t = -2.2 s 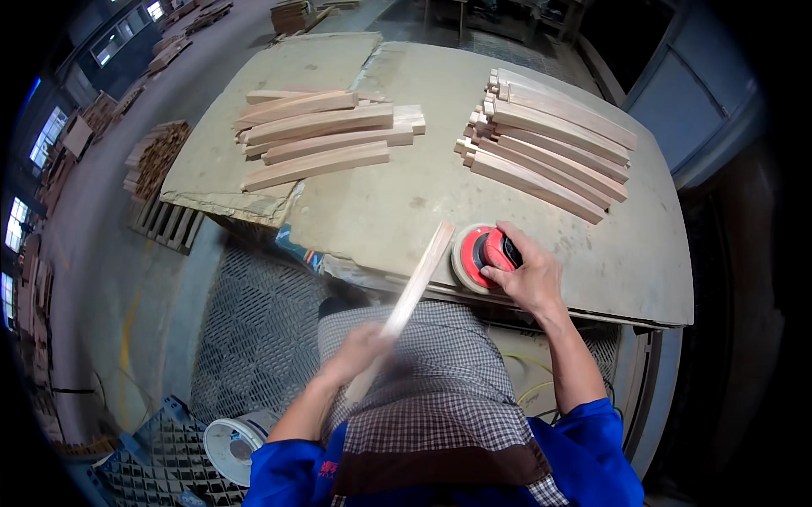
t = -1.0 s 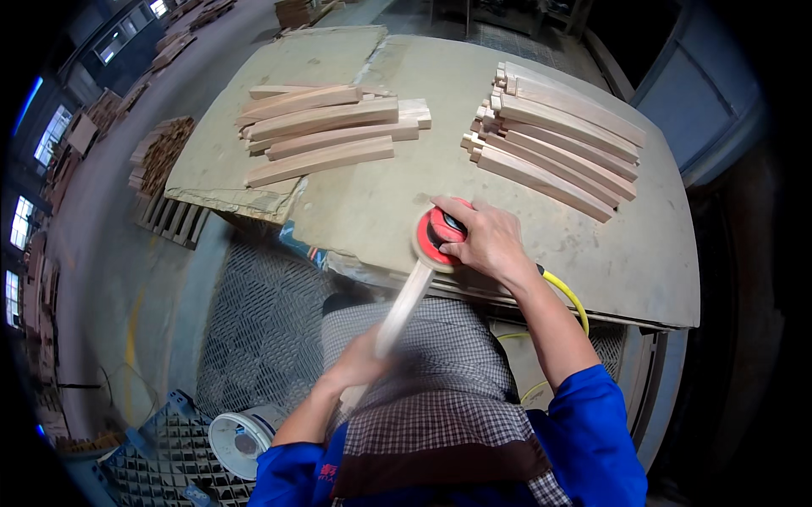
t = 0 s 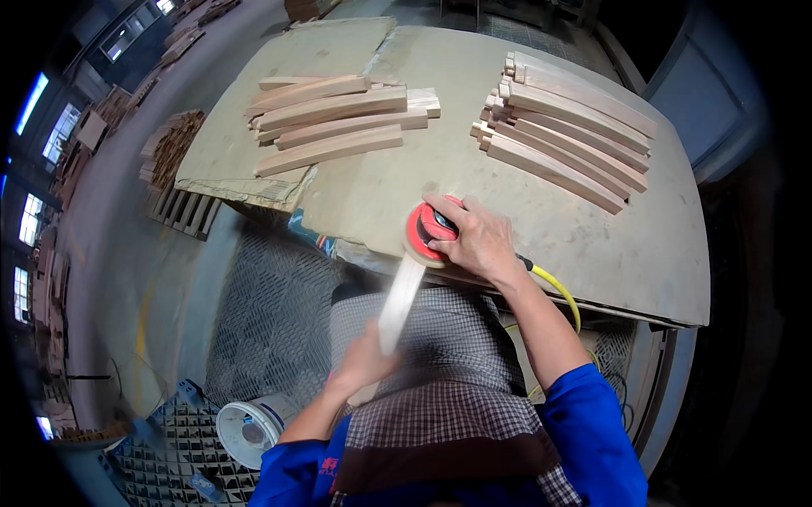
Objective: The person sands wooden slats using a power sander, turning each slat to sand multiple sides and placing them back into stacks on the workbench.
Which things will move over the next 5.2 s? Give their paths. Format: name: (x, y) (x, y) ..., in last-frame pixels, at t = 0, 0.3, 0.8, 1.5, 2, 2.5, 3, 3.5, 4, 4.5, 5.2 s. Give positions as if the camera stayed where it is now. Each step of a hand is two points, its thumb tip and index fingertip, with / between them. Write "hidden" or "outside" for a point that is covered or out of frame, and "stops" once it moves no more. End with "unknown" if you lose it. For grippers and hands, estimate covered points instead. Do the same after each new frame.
red power sander: (435, 231) (439, 234) (410, 257) (466, 257) (435, 226) (487, 255) (425, 259) (446, 232) (457, 215) (464, 241) (520, 238)
left hand: (403, 353)/(383, 319) (400, 353)/(396, 314) (401, 353)/(388, 318) (398, 353)/(389, 319) (398, 356)/(390, 326) (401, 343)/(403, 334) (397, 329)/(406, 335) (381, 321)/(401, 331) (386, 328)/(399, 334) (395, 332)/(403, 340) (390, 341)/(404, 327)
right hand: (439, 242)/(435, 198) (453, 247)/(449, 199) (423, 262)/(409, 224) (476, 277)/(481, 227) (440, 237)/(428, 192) (491, 269)/(503, 223) (436, 273)/(417, 228) (459, 253)/(449, 207) (468, 233)/(457, 185) (473, 261)/(470, 211) (524, 254)/(534, 209)

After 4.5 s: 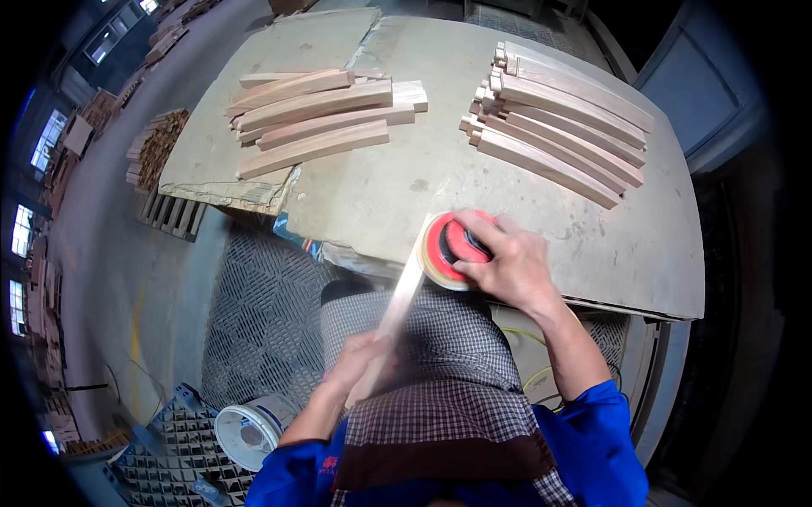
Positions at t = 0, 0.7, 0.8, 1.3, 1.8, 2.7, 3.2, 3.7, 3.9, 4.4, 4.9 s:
red power sander: (455, 248) (514, 240) (519, 234) (538, 220) stops
wooden slat: (397, 308) (395, 302) (389, 294) (386, 203) (400, 222) (449, 239) (472, 191) (612, 204) (612, 180) (597, 100) (593, 98)
left hand: (387, 336)/(395, 343) (382, 346)/(395, 330) (383, 342)/(398, 323) (424, 299)/(442, 260) (302, 212)/(369, 134) (449, 245)/(416, 171) (440, 238)/(437, 195) (420, 282)/(423, 274) (414, 287)/(418, 279) (398, 295)/(400, 289) (339, 201)/(325, 182)
right hand: (465, 265)/(462, 213) (517, 254)/(528, 208) (521, 247)/(533, 203) (427, 347)/(422, 273) (475, 310)/(496, 286) (515, 313)/(541, 297) (464, 309)/(493, 286) (576, 209)/(570, 207) (590, 179)/(576, 182) (568, 73)/(566, 93) (566, 105)/(569, 121)

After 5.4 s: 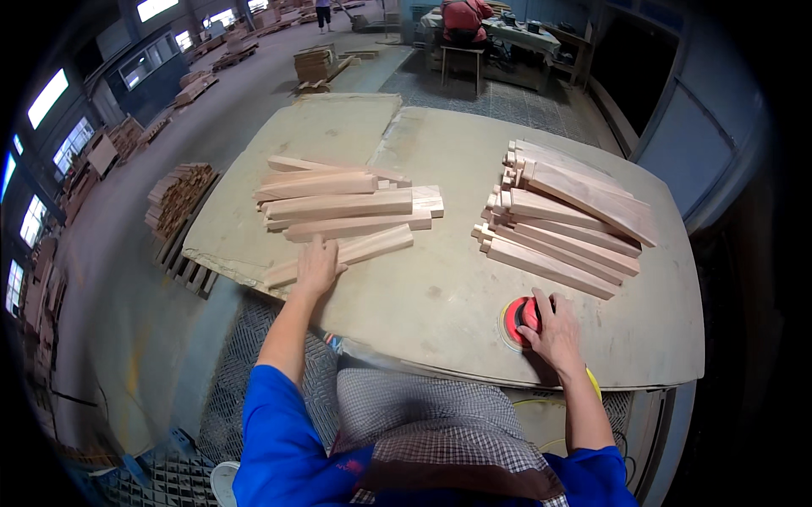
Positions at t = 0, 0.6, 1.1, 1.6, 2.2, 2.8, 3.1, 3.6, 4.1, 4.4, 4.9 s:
red power sander: (524, 321) (528, 322) (476, 295) (465, 312) (446, 344) (429, 364) (480, 366) (426, 363) (407, 392) (459, 386) (475, 337)
wooden slat: (340, 255) (415, 331) (419, 347) (411, 354) (417, 351) (443, 332) (446, 337) (442, 336) (440, 338) (440, 332) (420, 343)
left hand: (344, 266)/(333, 249) (367, 381)/(357, 365) (381, 404)/(365, 386) (388, 404)/(377, 384) (396, 407)/(390, 385) (418, 390)/(399, 373) (420, 392)/(400, 377) (392, 401)/(396, 406) (404, 406)/(405, 411) (370, 392)/(390, 393) (376, 409)/(367, 394)
right hand: (525, 330)/(537, 291) (520, 327)/(545, 290) (467, 295)/(476, 254) (466, 319)/(473, 273) (452, 354)/(454, 314) (437, 375)/(435, 331) (490, 377)/(498, 337) (432, 363)/(426, 318) (421, 403)/(407, 368) (467, 397)/(467, 364) (467, 343)/(471, 301)

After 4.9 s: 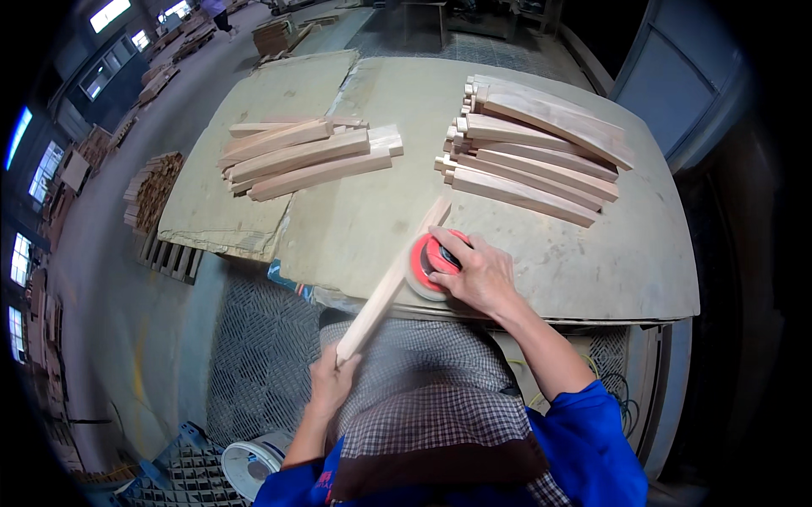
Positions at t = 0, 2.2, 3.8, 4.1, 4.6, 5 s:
red power sander: (438, 262) (425, 282) (443, 242) (442, 218) (417, 252) (418, 276)
wooden slat: (392, 284) (406, 266) (391, 298) stops
left hand: (357, 359)/(346, 344) (383, 342)/(378, 327) (372, 367)/(352, 350) (367, 367)/(358, 352) (372, 365)/(356, 345) (375, 362)/(366, 352)
right hand: (438, 276)/(436, 231) (431, 298)/(425, 253) (441, 254)/(440, 209) (444, 231)/(447, 185) (421, 257)/(413, 211) (427, 293)/(414, 248)

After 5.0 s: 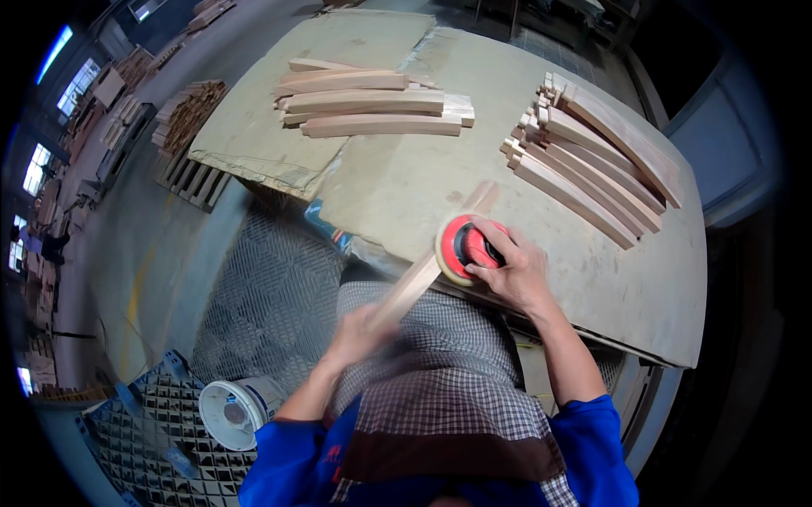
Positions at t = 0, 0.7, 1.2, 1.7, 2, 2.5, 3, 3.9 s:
red power sander: (471, 248) (448, 268) (480, 246) (446, 275) (474, 284) (459, 266) (427, 288) (517, 274)
wooden slat: (425, 270) (441, 253) (459, 249) (460, 246) (459, 241) (464, 248) (455, 242) (454, 228)
left hand: (398, 327)/(389, 315) (414, 314)/(405, 301) (402, 311)/(407, 318) (408, 292)/(419, 308) (414, 293)/(418, 303) (406, 299)/(416, 310) (403, 296)/(411, 308) (399, 276)/(417, 289)
right hand: (473, 268)/(475, 220) (457, 289)/(455, 246) (483, 262)/(487, 212) (456, 291)/(454, 243) (485, 300)/(492, 258) (468, 278)/(463, 227) (442, 307)/(425, 267) (553, 274)/(539, 259)

